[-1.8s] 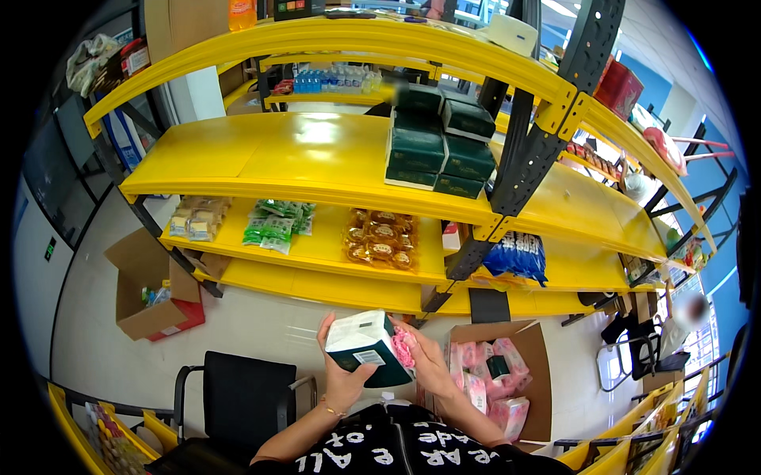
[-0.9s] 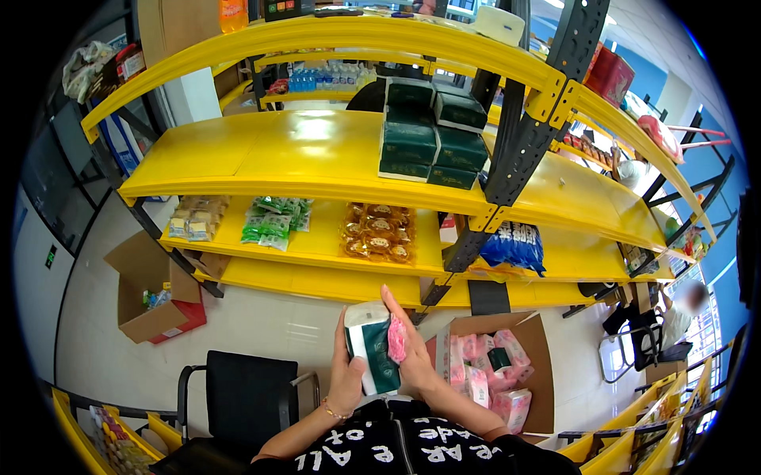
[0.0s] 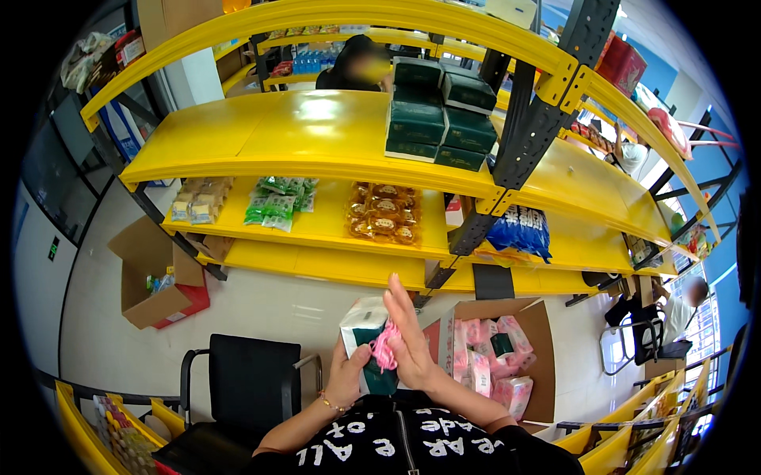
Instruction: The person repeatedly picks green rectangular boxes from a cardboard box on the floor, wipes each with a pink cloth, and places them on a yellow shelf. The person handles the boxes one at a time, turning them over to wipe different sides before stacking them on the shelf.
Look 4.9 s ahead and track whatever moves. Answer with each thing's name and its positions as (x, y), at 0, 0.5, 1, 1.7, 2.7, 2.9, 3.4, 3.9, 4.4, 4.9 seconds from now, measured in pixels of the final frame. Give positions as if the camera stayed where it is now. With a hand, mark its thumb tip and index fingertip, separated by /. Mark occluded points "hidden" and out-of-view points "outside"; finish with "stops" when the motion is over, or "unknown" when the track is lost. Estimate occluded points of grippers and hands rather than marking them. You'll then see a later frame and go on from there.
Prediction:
green tissue pack: (367, 342) (372, 340) (378, 339) (380, 338) (378, 351) (375, 352) (392, 351) (421, 340) (407, 343) (392, 318)
pink cloth: (385, 347) (393, 340) (411, 335) (405, 324) (399, 331) (404, 338) (421, 342) (440, 337) (438, 327) (441, 312)
left hand: (365, 346)/(359, 312) (368, 341)/(370, 313) (360, 332)/(364, 298) (356, 323)/(366, 307) (344, 324)/(370, 314) (336, 321)/(366, 313) (384, 349)/(378, 303) (427, 369)/(414, 304) (418, 353)/(381, 293) (380, 329)/(352, 305)
right hand: (389, 337)/(385, 293) (397, 328)/(395, 289) (408, 319)/(392, 305) (407, 319)/(407, 271) (403, 330)/(401, 276) (408, 330)/(390, 285) (423, 339)/(408, 303) (448, 324)/(431, 302) (427, 314)/(406, 303) (444, 306)/(428, 290)

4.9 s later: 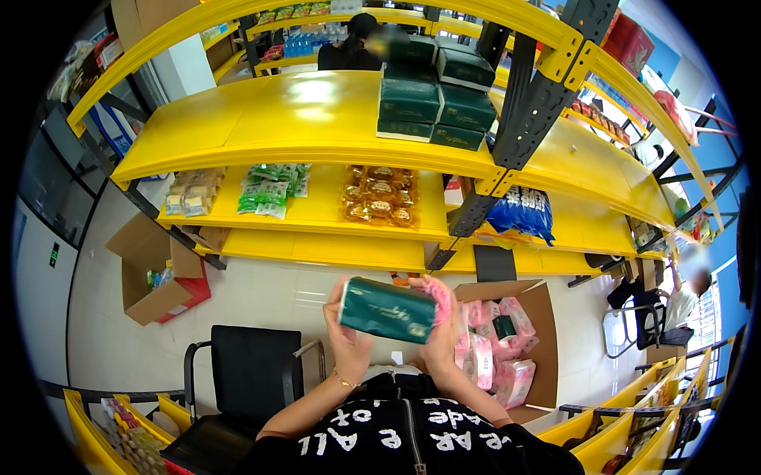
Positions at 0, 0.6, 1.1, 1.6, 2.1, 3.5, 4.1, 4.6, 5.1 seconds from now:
green tissue pack: (386, 310) (318, 302) (270, 270) (290, 270) (323, 235) (396, 115) (406, 50) (406, 62) (410, 60)
pink cloth: (439, 302) (368, 298) (333, 301) (345, 313) (382, 268) (434, 172) (433, 88) (456, 87) (476, 100)
left hand: (375, 322)/(345, 297) (311, 313)/(307, 294) (236, 274)/(260, 261) (254, 259)/(280, 252) (283, 230)/(319, 233) (378, 167)/(337, 122) (392, 68)/(375, 50) (391, 76)/(377, 59) (399, 76)/(385, 58)
right hand: (441, 296)/(424, 278) (374, 288)/(362, 257) (340, 294)/(336, 276) (330, 307)/(341, 272) (372, 258)/(381, 224) (433, 153)/(432, 135) (436, 71)/(440, 63) (455, 73)/(470, 59) (467, 84)/(492, 72)

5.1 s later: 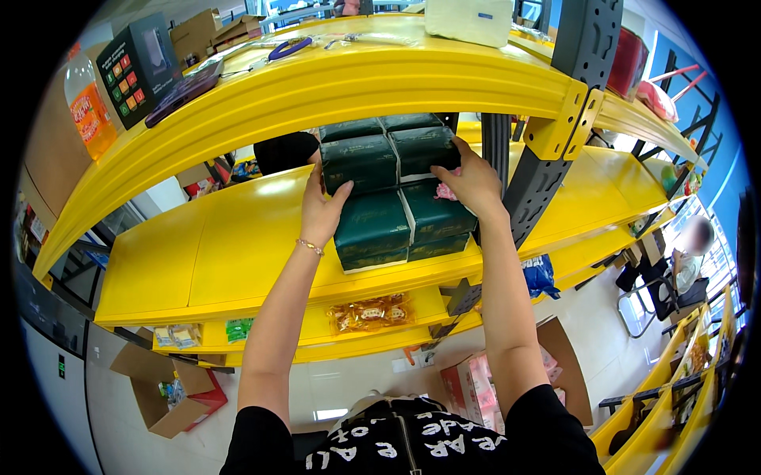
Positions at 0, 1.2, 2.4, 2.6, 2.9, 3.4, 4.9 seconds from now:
green tissue pack: (525, 367) (525, 367) (525, 367) (525, 367) (523, 370) (523, 370) (396, 436)
pink cloth: (448, 185) (481, 339) hidden hidden hidden hidden (417, 420)
left hand: (350, 183)/(328, 159) (315, 225)/(285, 200) (460, 461)/(458, 461) (444, 467)/(441, 467) (434, 467)/(433, 468) (434, 464)/(432, 465) (384, 431)/(390, 403)
right hand: (434, 171)/(459, 139) (471, 322)/(473, 304) (519, 417)/(530, 408) (519, 384)/(529, 366) (516, 383)/(525, 363) (525, 378)/(528, 378) (419, 418)/(427, 400)

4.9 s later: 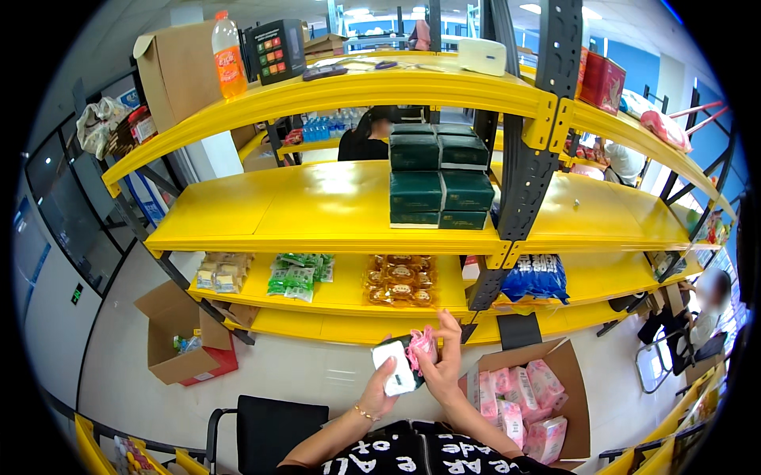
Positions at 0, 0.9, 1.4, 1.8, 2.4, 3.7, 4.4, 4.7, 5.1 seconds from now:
green tissue pack: (398, 365) (353, 358) (404, 328) (403, 331) (345, 338) (435, 336) (362, 350) (351, 362) (356, 337)
pink cloth: (421, 347) (344, 340) (409, 345) (428, 334) (364, 344) (473, 323) (378, 339) (343, 350) (366, 352)
left hand: (388, 357)/(400, 341) (347, 350)/(357, 335) (384, 326)/(406, 316) (377, 329)/(405, 318) (319, 334)/(347, 323) (405, 337)/(404, 325) (341, 331)/(361, 323) (342, 347)/(358, 338) (343, 336)/(361, 328)
right hand: (423, 346)/(432, 327) (347, 337)/(339, 327) (416, 353)/(408, 329) (426, 348)/(428, 323) (362, 363)/(355, 343) (456, 339)/(470, 310) (375, 354)/(370, 325) (349, 361)/(334, 347) (374, 358)/(362, 335)

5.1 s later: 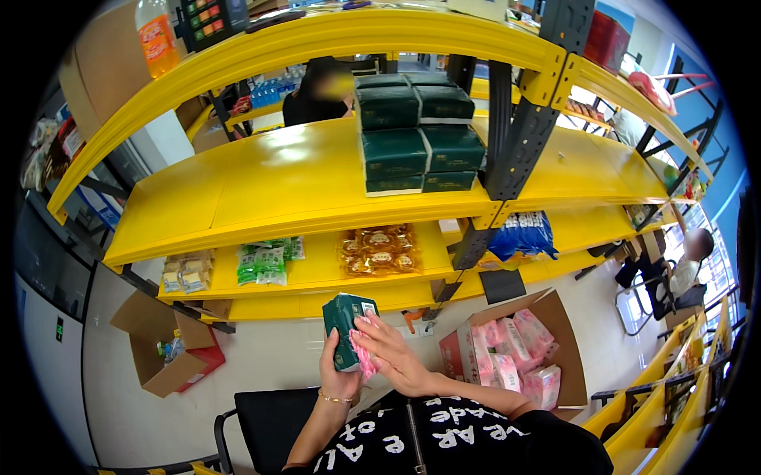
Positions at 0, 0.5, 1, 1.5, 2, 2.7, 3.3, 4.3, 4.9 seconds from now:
green tissue pack: (348, 330) (425, 322) (414, 313) (316, 312) (344, 303) (413, 291) (424, 352) (460, 180) (464, 133)
pink cloth: (365, 350) (442, 306) (432, 318) (376, 343) (386, 353) (452, 320) (462, 335) (476, 230) (473, 162)
left hand: (334, 332)/(351, 318) (393, 325)/(408, 308) (402, 321)/(385, 297) (306, 313)/(314, 302) (328, 313)/(339, 296) (360, 311)/(371, 280) (383, 306)/(418, 307) (417, 211)/(404, 182) (428, 151)/(422, 130)
right hand: (375, 355)/(356, 331) (445, 313)/(439, 287) (433, 327)/(439, 293) (382, 349)/(372, 327) (367, 341)/(379, 305) (437, 324)/(439, 282) (449, 320)/(426, 302) (474, 214)/(477, 195) (470, 148)/(481, 131)

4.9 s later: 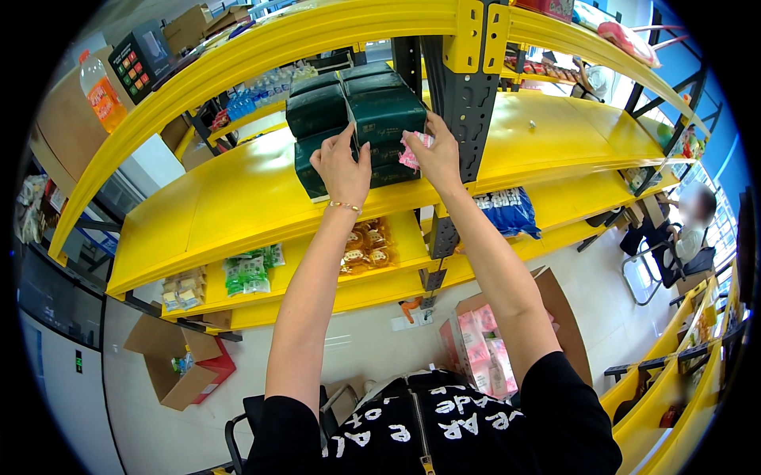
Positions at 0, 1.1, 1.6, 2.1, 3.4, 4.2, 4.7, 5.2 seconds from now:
green tissue pack: hidden hidden (530, 392) (526, 390) (443, 354) (442, 352) (499, 340) (506, 355)
pink cloth: (415, 150) (450, 282) (479, 419) hidden (471, 374) (412, 373) (495, 359) (512, 360)
left hand: (365, 146)/(355, 126) (382, 197)/(363, 164) (420, 398)/(421, 384) (426, 413)/(422, 406) (434, 348)/(433, 321) (391, 331)/(420, 327) (463, 327)/(480, 328) (465, 326)/(481, 315)
right hand: (408, 135)/(421, 114) (449, 272)/(461, 256) (484, 413)/(483, 417) (521, 406)/(525, 396) (453, 360)/(442, 356) (407, 382)/(414, 346) (485, 371)/(500, 337) (514, 359)/(505, 331)

